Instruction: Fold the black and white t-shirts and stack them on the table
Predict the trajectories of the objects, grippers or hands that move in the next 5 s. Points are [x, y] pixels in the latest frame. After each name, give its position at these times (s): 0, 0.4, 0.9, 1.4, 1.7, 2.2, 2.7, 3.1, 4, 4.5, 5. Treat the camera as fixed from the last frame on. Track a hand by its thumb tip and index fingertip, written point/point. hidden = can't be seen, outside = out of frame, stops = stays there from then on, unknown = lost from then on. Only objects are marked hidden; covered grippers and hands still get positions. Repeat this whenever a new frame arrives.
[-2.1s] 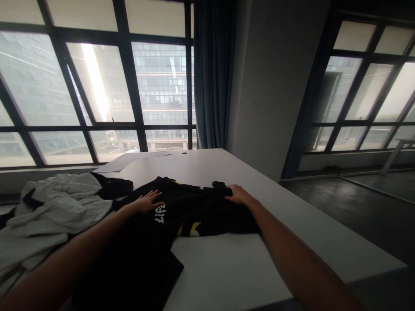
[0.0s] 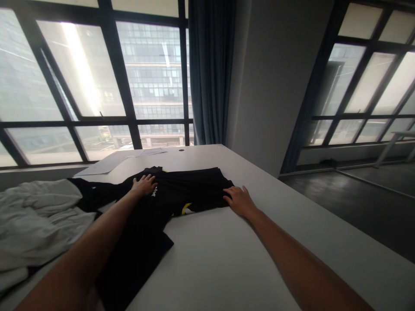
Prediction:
black t-shirt with white and yellow print: [176, 194] [170, 202] [171, 209] [176, 215] [181, 218] [186, 228] [184, 205] [185, 199] [184, 204] [183, 203] [187, 207]
left hand: [158, 182]/[157, 178] [133, 259]/[138, 238] [105, 278]/[103, 271] [132, 284]/[148, 236] [132, 310]/[151, 243] [160, 194]/[159, 187] [161, 178]/[158, 173] [156, 188]/[156, 180] [110, 255]/[118, 246] [113, 237]/[117, 236] [109, 235]/[110, 235]
right hand: [225, 195]/[222, 191] [237, 190]/[234, 188] [255, 199]/[249, 199] [224, 212]/[224, 200] [241, 218]/[241, 201] [217, 193]/[221, 184] [211, 177]/[215, 172] [213, 187]/[215, 181] unknown

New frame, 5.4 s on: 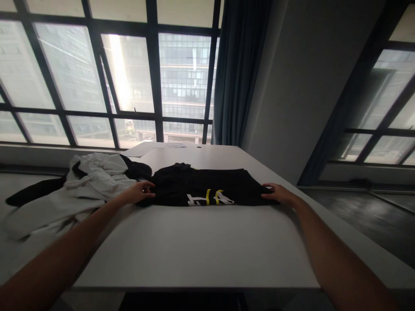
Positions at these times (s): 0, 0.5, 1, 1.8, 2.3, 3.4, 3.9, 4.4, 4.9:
left hand: [155, 194]/[154, 189] [151, 196]/[155, 189] [146, 202]/[156, 189] [150, 195]/[152, 191] [151, 203]/[157, 191] [156, 176]/[158, 177] [169, 201]/[172, 190] [175, 187]/[174, 187] [177, 178]/[179, 175]

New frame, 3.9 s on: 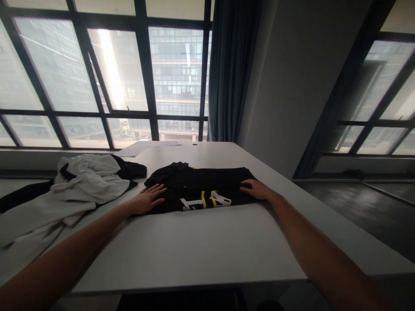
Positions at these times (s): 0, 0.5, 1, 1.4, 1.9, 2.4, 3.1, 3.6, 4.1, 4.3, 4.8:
left hand: [163, 200]/[166, 190] [169, 186]/[169, 186] [171, 177]/[174, 174] [181, 164]/[176, 162] [178, 162]/[178, 159] [172, 159]/[176, 153] [161, 186]/[165, 186] [170, 204]/[172, 190] [153, 204]/[158, 187] [161, 196]/[165, 186] [176, 193]/[183, 188]
right hand: [242, 187]/[241, 182] [240, 191]/[241, 184] [241, 188]/[242, 183] [240, 186]/[242, 182] [234, 178]/[233, 174] [236, 172]/[233, 169] [259, 182]/[254, 180] [237, 190]/[240, 182] [245, 188]/[247, 181] [242, 185]/[244, 179] [247, 184]/[252, 182]

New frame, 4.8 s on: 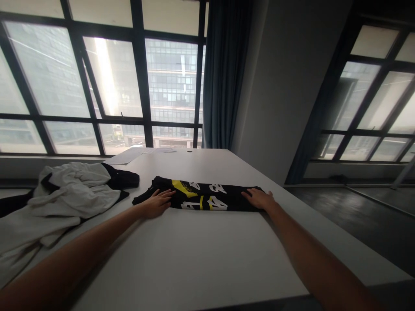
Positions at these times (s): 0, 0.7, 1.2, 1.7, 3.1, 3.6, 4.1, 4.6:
black t-shirt with white and yellow print: [200, 196] [197, 200] [196, 201] [199, 193] [173, 193] [172, 194] [173, 198] [174, 203]
left hand: [171, 203]/[177, 198] [149, 180]/[149, 179] [168, 177]/[161, 172] [182, 186]/[183, 183] [160, 240]/[161, 228] [158, 222]/[155, 224] [159, 243]/[162, 238] [174, 215]/[177, 206]
right hand: [243, 192]/[247, 190] [233, 205]/[233, 201] [243, 213]/[241, 205] [236, 206]/[244, 211] [195, 219]/[194, 214] [202, 221]/[200, 222] [197, 234]/[192, 230] [191, 229]/[196, 229]

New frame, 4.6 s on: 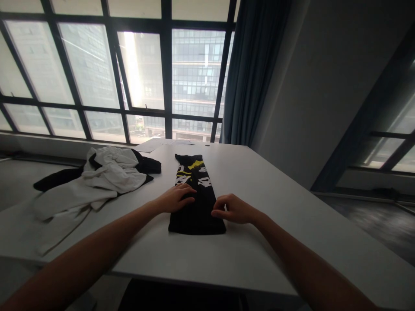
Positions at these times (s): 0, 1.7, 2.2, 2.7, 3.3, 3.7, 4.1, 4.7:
black t-shirt with white and yellow print: [195, 190] [189, 199] [190, 198] [195, 188] [195, 191] [196, 190] [196, 191] [197, 199]
left hand: [194, 200]/[197, 194] [184, 159]/[182, 158] unknown
right hand: [212, 215]/[215, 217] [195, 172]/[199, 168] [197, 172]/[202, 167] [195, 171]/[199, 167] [196, 194]/[198, 185] [206, 236]/[200, 203] [226, 214]/[211, 204] [220, 215]/[218, 214]

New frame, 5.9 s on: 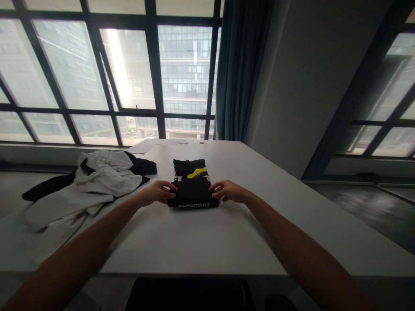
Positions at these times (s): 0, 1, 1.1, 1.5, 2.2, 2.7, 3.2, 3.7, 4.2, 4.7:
black t-shirt with white and yellow print: [192, 185] [192, 185] [192, 186] [191, 185] [192, 186] [192, 184] [189, 189] [189, 192] stops
left hand: [177, 196]/[176, 192] [177, 192]/[177, 180] [181, 191]/[182, 182] [187, 205]/[188, 190] [172, 194]/[180, 195] [173, 178]/[177, 180] [174, 191]/[174, 181] [191, 199]/[191, 189] [171, 182]/[170, 184] [177, 176]/[173, 180]
right hand: [211, 197]/[209, 192] [212, 191]/[210, 183] [208, 188]/[207, 181] [195, 199]/[197, 187] [214, 192]/[205, 193] [209, 175]/[206, 177] [205, 187]/[201, 177] [193, 195]/[191, 188] stops

